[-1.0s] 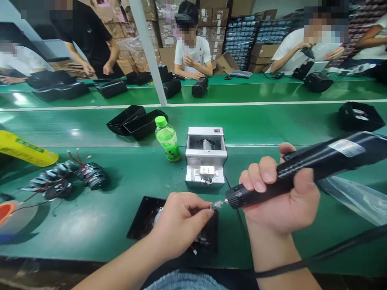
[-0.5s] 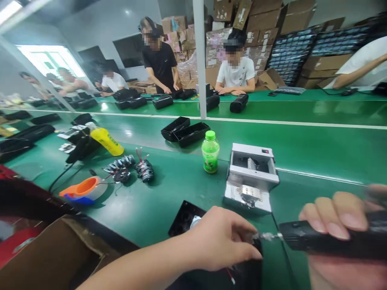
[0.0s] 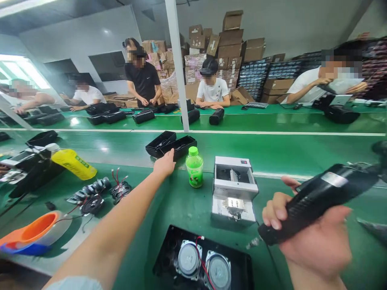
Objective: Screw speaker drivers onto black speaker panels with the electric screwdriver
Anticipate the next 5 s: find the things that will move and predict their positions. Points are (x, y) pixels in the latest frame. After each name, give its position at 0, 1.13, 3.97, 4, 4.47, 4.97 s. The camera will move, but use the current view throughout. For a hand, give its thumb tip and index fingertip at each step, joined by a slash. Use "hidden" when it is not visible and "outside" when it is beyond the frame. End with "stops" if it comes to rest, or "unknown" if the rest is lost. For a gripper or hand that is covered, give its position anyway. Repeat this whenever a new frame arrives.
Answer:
black electric screwdriver: (317, 201) (249, 182) hidden hidden hidden outside
empty black speaker panel: (180, 147) (149, 196) stops
left hand: (181, 158)/(176, 152) (175, 268)/(167, 226) outside outside outside (187, 286)/(184, 241)
right hand: (362, 210)/(285, 180) (259, 186)/(233, 167) unknown

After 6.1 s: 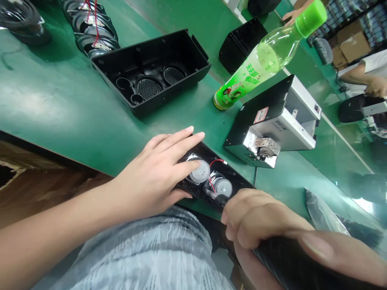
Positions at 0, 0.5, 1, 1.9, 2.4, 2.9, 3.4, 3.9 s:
black electric screwdriver: (296, 259) outside outside outside outside outside outside outside
black speaker panel with two drivers: (209, 180) (209, 179) (212, 180) (218, 180) (216, 181) (213, 180) (212, 180) (208, 180)
left hand: (184, 187)/(198, 166) (187, 192)/(203, 156) (196, 174)/(206, 165) (202, 174)/(212, 167) (203, 174)/(212, 167) (204, 176)/(206, 171) (199, 176)/(205, 172) (193, 176)/(202, 172)
right hand: (263, 250)/(251, 236) (256, 227)/(306, 247) unknown

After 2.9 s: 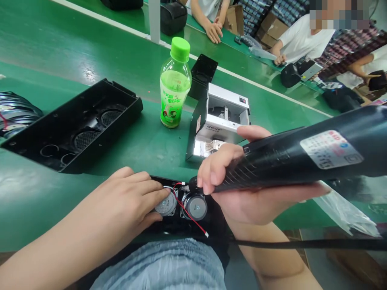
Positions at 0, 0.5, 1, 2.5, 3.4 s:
black electric screwdriver: (293, 157) (276, 152) (262, 150) (379, 97) (234, 286)
right hand: (366, 169)/(244, 131) (344, 155)/(230, 130) (306, 177)/(212, 137) unknown

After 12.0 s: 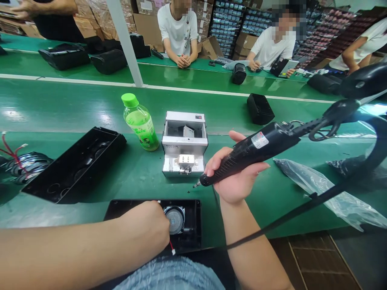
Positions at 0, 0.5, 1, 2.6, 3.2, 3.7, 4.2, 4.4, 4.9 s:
black electric screwdriver: (248, 152) (248, 154) (249, 154) (271, 181) (137, 280) (133, 274) (129, 270) outside outside
black speaker panel with two drivers: hidden (154, 226) (156, 226) (146, 227) (158, 224) (158, 225) (157, 225) stops
right hand: (273, 161)/(231, 135) (273, 163)/(231, 136) (275, 162)/(231, 136) (368, 206)/(267, 139) (150, 267)/(128, 284) unknown

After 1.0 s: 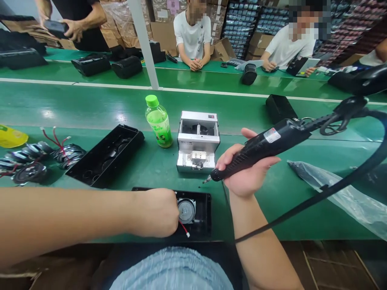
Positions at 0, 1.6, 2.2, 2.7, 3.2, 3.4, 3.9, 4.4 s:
black electric screwdriver: (260, 147) (281, 168) (164, 237) (159, 235) (155, 233) (130, 244) (151, 257) hidden
black speaker panel with two drivers: (169, 213) (162, 211) (171, 211) (172, 212) (171, 212) (171, 214) (169, 212) (162, 213)
left hand: (161, 216)/(155, 224) (144, 201)/(152, 194) (156, 215)/(161, 202) (157, 216)/(159, 206) (157, 218)/(157, 208) (157, 219)/(158, 208) (155, 219)/(159, 208) (147, 233)/(142, 182)
right hand: (286, 155)/(243, 131) (368, 185)/(278, 132) (174, 228)/(156, 240) unknown

